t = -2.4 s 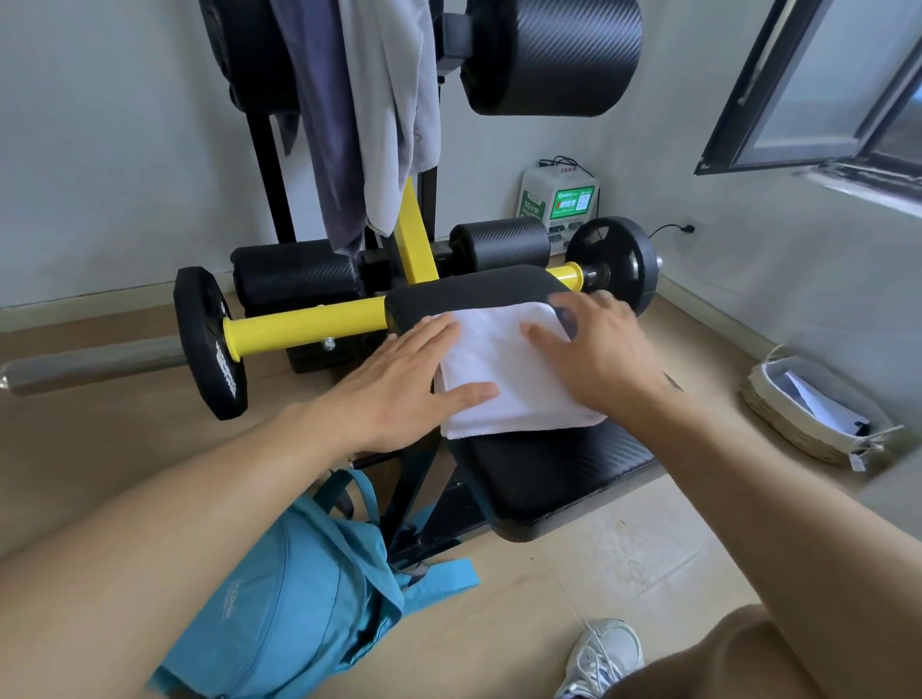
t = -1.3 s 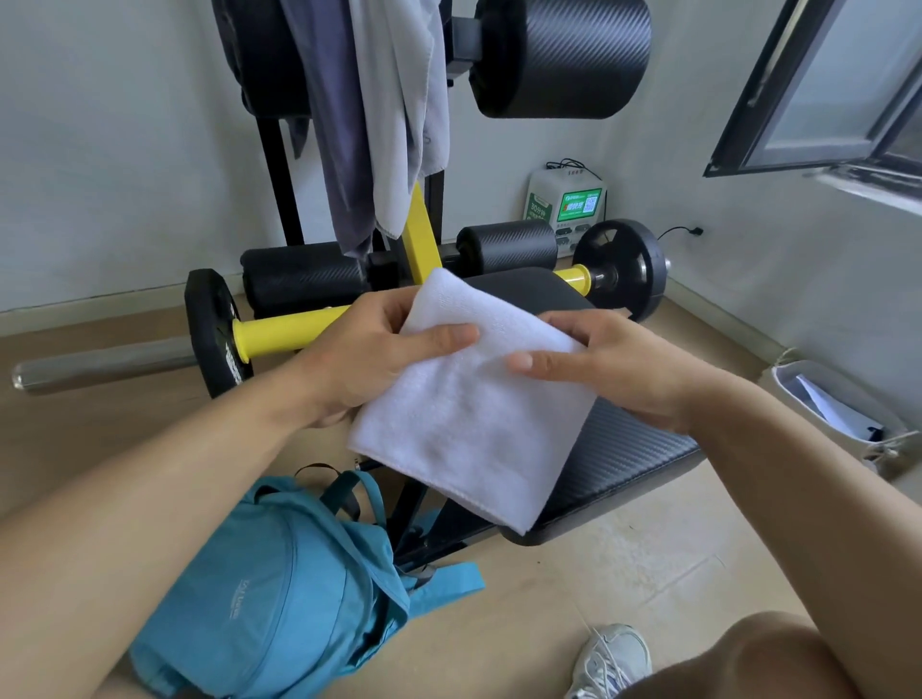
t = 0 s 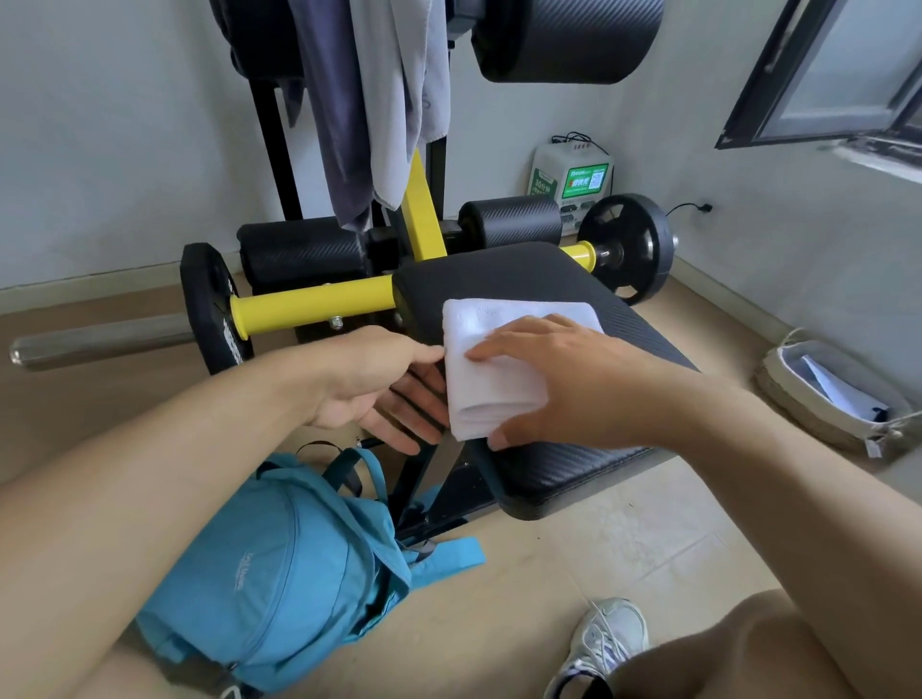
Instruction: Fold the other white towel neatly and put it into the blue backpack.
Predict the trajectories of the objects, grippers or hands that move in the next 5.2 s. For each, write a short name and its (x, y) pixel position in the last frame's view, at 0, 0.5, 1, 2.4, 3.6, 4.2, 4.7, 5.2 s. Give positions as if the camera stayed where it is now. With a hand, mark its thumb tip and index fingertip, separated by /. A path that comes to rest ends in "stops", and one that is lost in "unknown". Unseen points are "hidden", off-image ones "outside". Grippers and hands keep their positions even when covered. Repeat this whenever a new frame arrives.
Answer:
white towel: (511, 363) (513, 368) (528, 329) (585, 332) (491, 349) (493, 344) (488, 350) (489, 352)
left hand: (441, 353)/(451, 401) (462, 369)/(471, 410) (469, 358)/(470, 371) (599, 364)/(586, 309) (421, 282)/(426, 298) (447, 302)/(435, 277) (456, 306)/(462, 263) (470, 330)/(458, 277)
right hand: (486, 446)/(460, 347) (502, 359)/(497, 358) (572, 269)/(565, 278) (677, 273)/(677, 268) (466, 264)/(457, 254) (494, 293)/(491, 272) (476, 312)/(485, 276) (479, 315)/(491, 277)

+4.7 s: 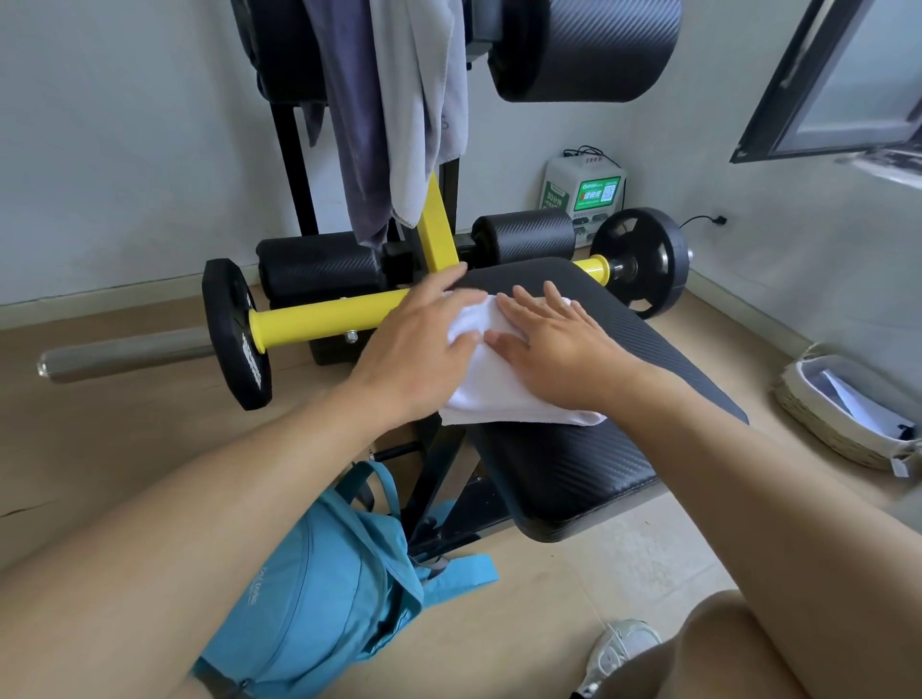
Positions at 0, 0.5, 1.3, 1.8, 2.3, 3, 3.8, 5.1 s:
white towel: (504, 368) (506, 369) (528, 356) (504, 396) (515, 332) (522, 367) (514, 375) (442, 371)
left hand: (473, 324)/(479, 281) (487, 347)/(474, 294) (483, 349)/(473, 295) (489, 326)/(498, 324) (470, 314)/(481, 294) (450, 325)/(482, 350) (487, 368)/(483, 364) (425, 284)/(420, 299)
right hand: (493, 330)/(501, 293) (496, 333)/(507, 294) (529, 335)/(571, 348) (531, 348)/(534, 314) (556, 330)/(537, 312) (588, 362)/(571, 356) (514, 381)/(507, 328) (435, 356)/(442, 268)

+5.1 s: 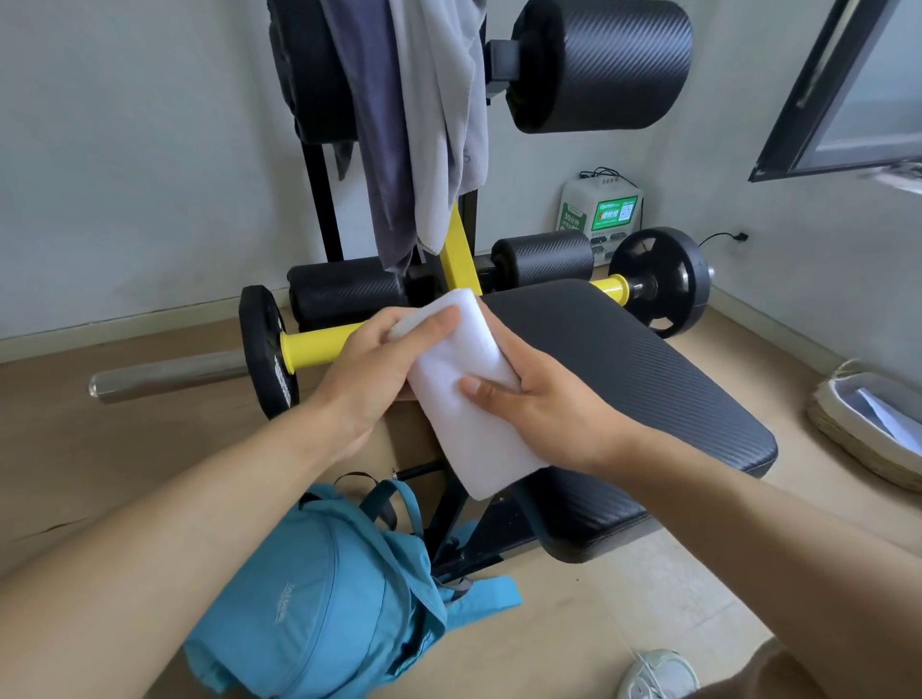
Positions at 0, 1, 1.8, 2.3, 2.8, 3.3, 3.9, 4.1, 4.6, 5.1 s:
white towel: (468, 392) (432, 423) (385, 544) (383, 560) (390, 535) (326, 567) (272, 566) (267, 580) (264, 577) (275, 580)
blue backpack: (317, 598) (317, 598) (322, 608) (311, 595) (325, 587) (283, 575) (280, 563) (279, 566) (271, 556) (273, 569)
left hand: (452, 310)/(446, 323) (409, 323)/(430, 340) (319, 542)/(318, 521) (373, 693)/(367, 619) (281, 522)/(290, 513) (270, 473)/(245, 495) (231, 511)/(256, 507) (203, 527)/(198, 519) (183, 512)/(219, 461) (207, 503)/(231, 472)
right hand: (462, 377)/(467, 294) (439, 386)/(426, 325) (392, 522)/(398, 504) (393, 550)/(399, 512) (401, 516)/(415, 485) (339, 534)/(347, 518) (280, 556)/(314, 521) (278, 579)/(309, 531) (267, 583)/(309, 537) (404, 584)/(414, 577)

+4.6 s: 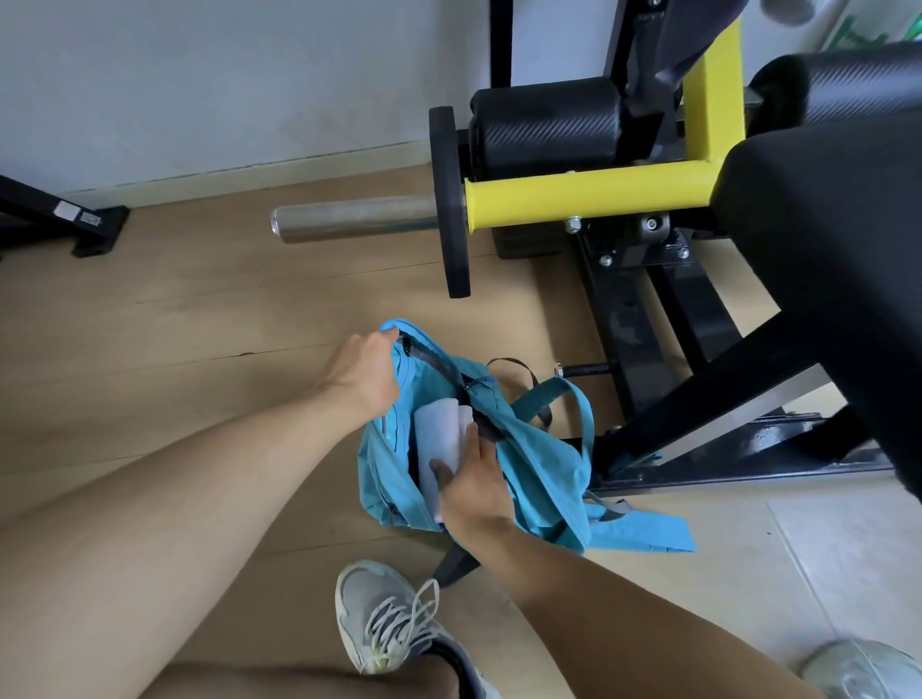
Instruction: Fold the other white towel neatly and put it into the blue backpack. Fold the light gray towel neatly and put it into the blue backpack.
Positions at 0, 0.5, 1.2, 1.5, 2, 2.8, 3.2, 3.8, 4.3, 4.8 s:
blue backpack: (473, 447) (479, 465) (544, 514) outside stops
light gray towel: (789, 12) (789, 12) (789, 12) (789, 12) (789, 12) outside outside outside (803, 403) (765, 385)
left hand: (365, 371)/(395, 323) (391, 368)/(410, 339) (557, 406)/(554, 341) (619, 292)/(614, 248) outside outside outside outside outside outside
right hand: (436, 456)/(475, 419) (575, 492)/(583, 486) (626, 370)/(649, 344) (636, 334)/(649, 280) outside unknown

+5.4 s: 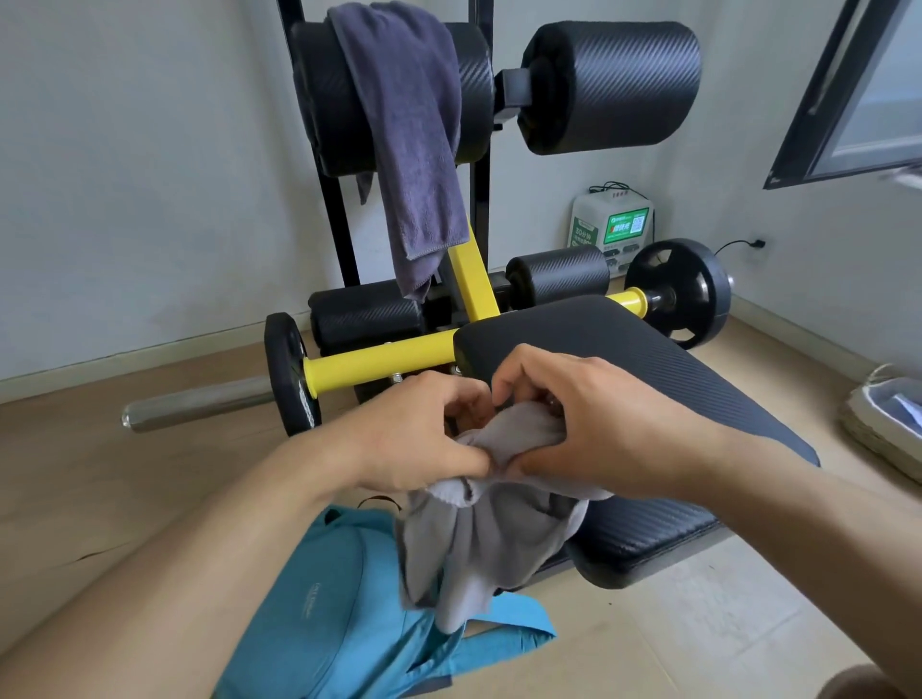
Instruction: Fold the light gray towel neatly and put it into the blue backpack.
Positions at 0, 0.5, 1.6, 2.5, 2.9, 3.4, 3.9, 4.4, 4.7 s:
light gray towel: (490, 512) (483, 480) (494, 473) (538, 441) (502, 502) (553, 445) (532, 477) (579, 431) (547, 430)
left hand: (491, 463)/(497, 444) (387, 444)/(399, 450) (442, 363)/(440, 350) (517, 456)/(508, 426) (503, 418)/(500, 407) (475, 449)/(472, 454) (534, 396)/(520, 411) (483, 466)/(490, 463) (457, 360)/(464, 363)
right hand: (507, 467)/(502, 405) (543, 447)/(588, 425) (541, 429)/(541, 405) (662, 255)/(649, 276) (495, 441)/(490, 411) (652, 318)/(645, 311) (535, 401)/(532, 401) (631, 325)/(625, 331) (599, 312)/(608, 300)

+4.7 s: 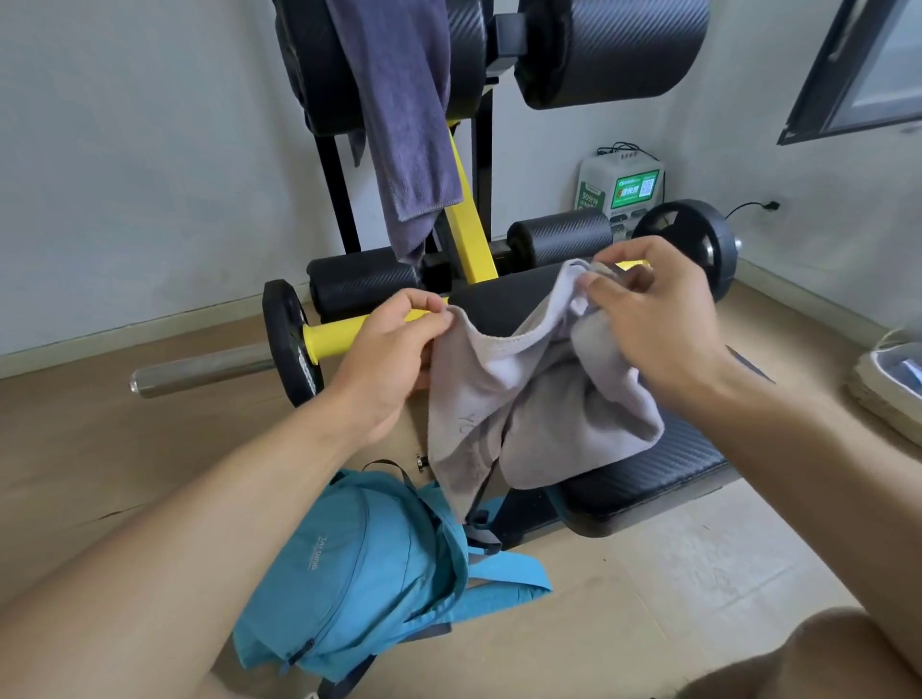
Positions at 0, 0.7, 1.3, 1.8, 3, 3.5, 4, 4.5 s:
light gray towel: (536, 389) (509, 410) (521, 411) (525, 410) (387, 417) (395, 394) (443, 428) (423, 431)
left hand: (445, 319)/(450, 322) (481, 299)/(498, 296) (489, 293)/(508, 302) (494, 295)/(522, 304) (239, 240)/(262, 259) (245, 266)/(259, 279) (296, 280)/(309, 298) (426, 300)/(429, 316)
right hand: (587, 269)/(597, 257) (506, 307)/(499, 306) (510, 305)/(506, 297) (509, 310)/(520, 301) (453, 398)/(429, 393) (508, 364)/(511, 315) (492, 419)/(516, 397) (474, 409)/(470, 400)

